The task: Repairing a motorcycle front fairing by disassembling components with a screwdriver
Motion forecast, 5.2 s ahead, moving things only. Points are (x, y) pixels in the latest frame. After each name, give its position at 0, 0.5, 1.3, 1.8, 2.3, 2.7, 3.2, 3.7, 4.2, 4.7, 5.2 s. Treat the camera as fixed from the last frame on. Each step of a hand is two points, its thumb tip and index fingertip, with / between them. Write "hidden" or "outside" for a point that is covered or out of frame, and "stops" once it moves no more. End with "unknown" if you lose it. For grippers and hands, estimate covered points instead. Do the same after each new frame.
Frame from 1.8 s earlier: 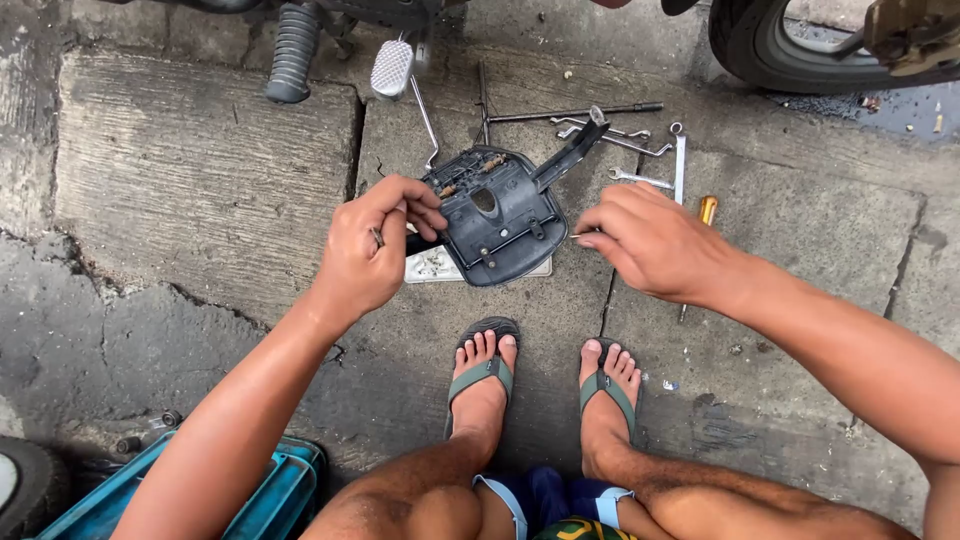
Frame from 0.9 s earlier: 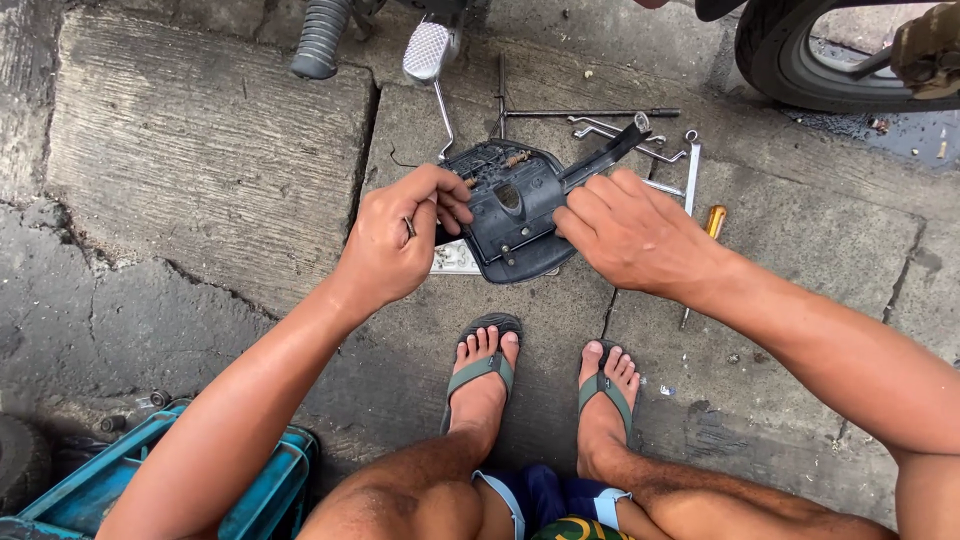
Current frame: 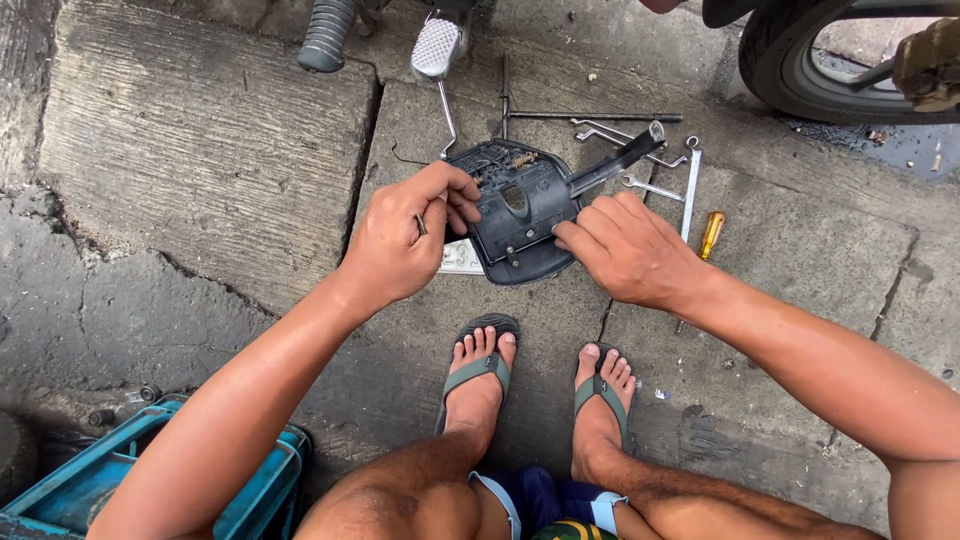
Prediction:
black plastic fairing panel with metal bracket: (519, 212) (520, 208) (523, 206) (526, 201) (530, 199) (534, 198) (532, 202) (537, 196) (538, 201) stops
small metal screw: hidden (561, 222) (568, 217) (572, 214) (574, 215) (578, 218) (579, 214) (581, 211) (581, 220) stops
left hand: (435, 191)/(479, 204) (434, 186)/(477, 199) (438, 181)/(482, 194) (439, 176)/(484, 192) (447, 177)/(489, 190) (452, 175)/(494, 191) (453, 175)/(496, 188) (453, 175)/(498, 188) (455, 179)/(500, 193) stops
right hand: (558, 239)/(565, 230) (562, 229)/(564, 216) (558, 228)/(575, 219) (573, 228)/(571, 209) (571, 221)/(578, 212) (577, 224)/(581, 210) (566, 233)/(587, 230) (587, 232)/(598, 211) (590, 241)/(590, 218) (591, 249)/(593, 234) (587, 249)/(590, 235)

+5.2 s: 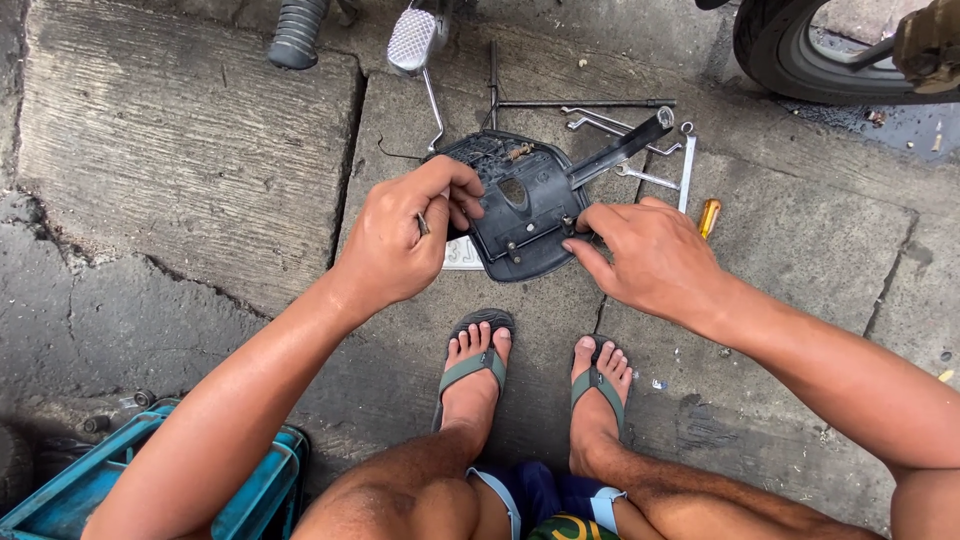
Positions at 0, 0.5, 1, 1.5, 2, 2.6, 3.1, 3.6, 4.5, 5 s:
black plastic fairing panel with metal bracket: (519, 206) (517, 200) (518, 200) (518, 201) (519, 197) (522, 189) stops
small metal screw: (569, 222) (567, 209) (567, 215) (566, 215) (567, 208) (571, 199) (564, 192) (567, 199) stops
left hand: (437, 187)/(481, 199) (426, 180)/(473, 195) (430, 180)/(477, 195) (428, 180)/(476, 192) (427, 175)/(475, 191) (432, 170)/(480, 186) (422, 166)/(474, 180) (426, 167)/(475, 183) stops
right hand: (577, 246)/(581, 231) (589, 231)/(587, 224) (586, 232)/(579, 231) (585, 232)/(578, 231) (657, 193)/(617, 195) (600, 225)/(589, 199) (602, 204)/(590, 205) (583, 209)/(576, 213) (577, 214)/(576, 214) (569, 217)/(577, 211)

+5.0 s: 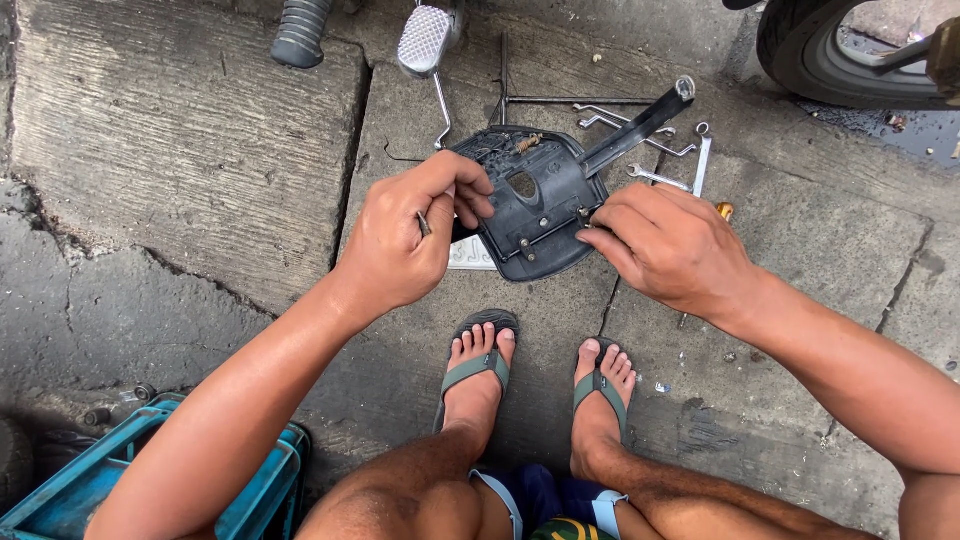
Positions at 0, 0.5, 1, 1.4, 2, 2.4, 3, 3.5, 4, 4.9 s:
black plastic fairing panel with metal bracket: (533, 201) (531, 203) (531, 201) (531, 202) (539, 205) (538, 208) (537, 208) (535, 215) (530, 200) (585, 188)
screwdriver with amber handle: (725, 213) (725, 213) (725, 213) (725, 213) (725, 213) (725, 213) (725, 213) (716, 252) (879, 231) hidden
small metal screw: (583, 213) (582, 218) (581, 214) (583, 216) (589, 214) (586, 216) (580, 209) (575, 226) (573, 206) (632, 185)
left hand: (441, 183)/(491, 197) (441, 179)/(491, 196) (438, 178)/(489, 196) (440, 177)/(491, 195) (452, 186)/(499, 203) (447, 185)/(497, 199) (410, 178)/(455, 188) (411, 193)/(457, 202) (410, 158)/(447, 169) (479, 146)/(522, 149)
right hand: (584, 229)/(593, 222) (580, 238)/(594, 227) (589, 236)/(587, 226) (587, 236)/(591, 227) (595, 236)/(600, 222) (583, 237)/(599, 230) (751, 227)/(762, 223) (702, 213)/(729, 209) (840, 195)/(839, 154) outside

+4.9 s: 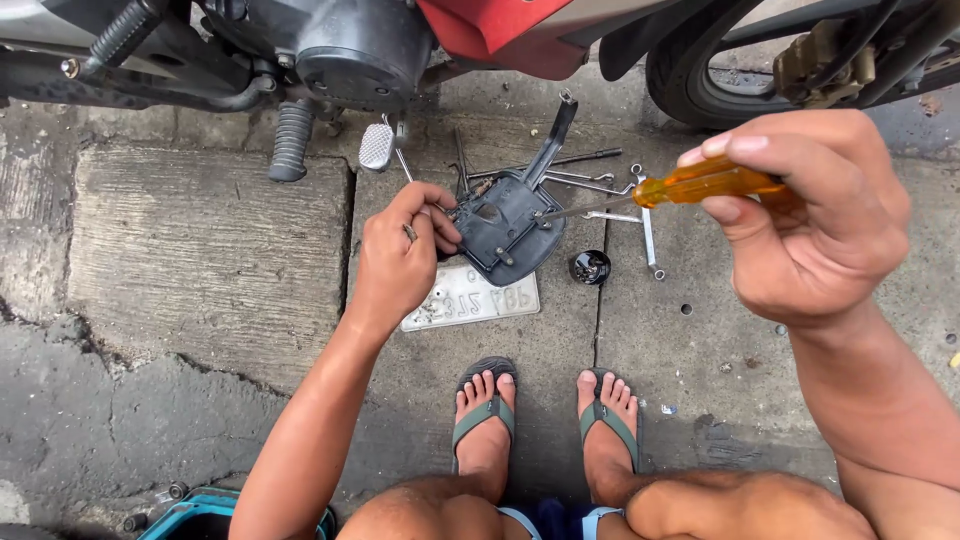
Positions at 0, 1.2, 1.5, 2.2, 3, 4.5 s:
screwdriver with amber handle: (672, 189) (630, 221) (618, 237) (608, 255) (602, 239) (689, 181)
small metal screw: (540, 219) (535, 228) (538, 243) (544, 238) (535, 212) (521, 195)
left hand: (418, 212)/(452, 208) (413, 216)/(446, 213) (420, 220)/(450, 214) (430, 228)/(460, 221) (419, 222)/(452, 212) (423, 228)/(438, 226)
right hand: (718, 185)/(740, 145) (694, 218)/(721, 186) (664, 265)/(683, 176) (685, 272)/(679, 193) (687, 227)/(691, 180) (717, 156)/(707, 153)

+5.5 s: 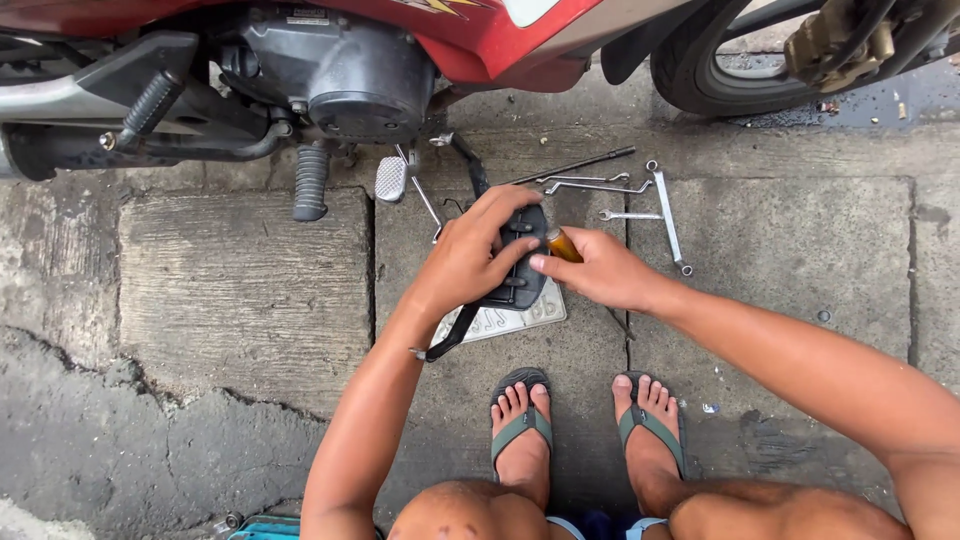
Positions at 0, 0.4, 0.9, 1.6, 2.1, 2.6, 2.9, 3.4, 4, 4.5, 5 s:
black plastic fairing panel with metal bracket: (513, 258) (495, 248) (503, 246) stops
screwdriver with amber handle: (567, 251) (648, 177) (590, 129) (551, 137) (543, 138) (543, 136) (554, 160) (553, 166) (556, 155) (563, 153) (548, 164)
left hand: (532, 241)/(539, 196) (507, 225)/(505, 219) stops
right hand: (541, 259)/(544, 258) (626, 197)/(624, 172) (588, 122)/(606, 82) (568, 122)/(554, 50) (567, 125)/(524, 44) (566, 129)/(518, 42) (523, 144)/(528, 93) (538, 151)/(544, 90) (557, 135)/(541, 43) (557, 139)/(537, 55) (540, 134)/(521, 86)

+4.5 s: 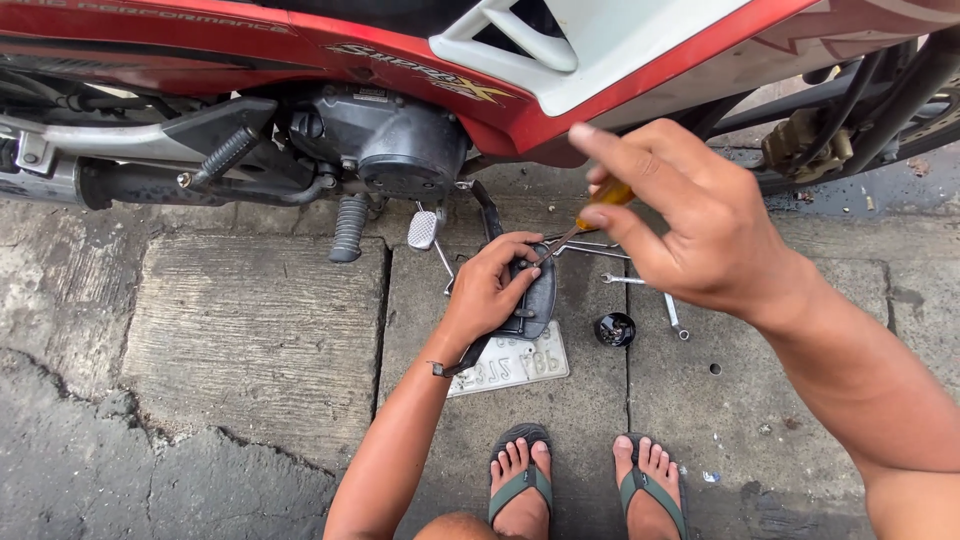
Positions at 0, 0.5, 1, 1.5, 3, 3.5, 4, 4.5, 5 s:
screwdriver with amber handle: (597, 208) (584, 216) (580, 215) (586, 211) (583, 212) (580, 215) (575, 212) stops
right hand: (590, 198)/(583, 134) (578, 193)/(567, 155) (558, 207)/(562, 167) (560, 205)/(580, 161) (588, 196)/(580, 142) (581, 200)/(575, 155) (590, 199)/(565, 158) (579, 200)/(573, 160) (572, 209)/(566, 146)

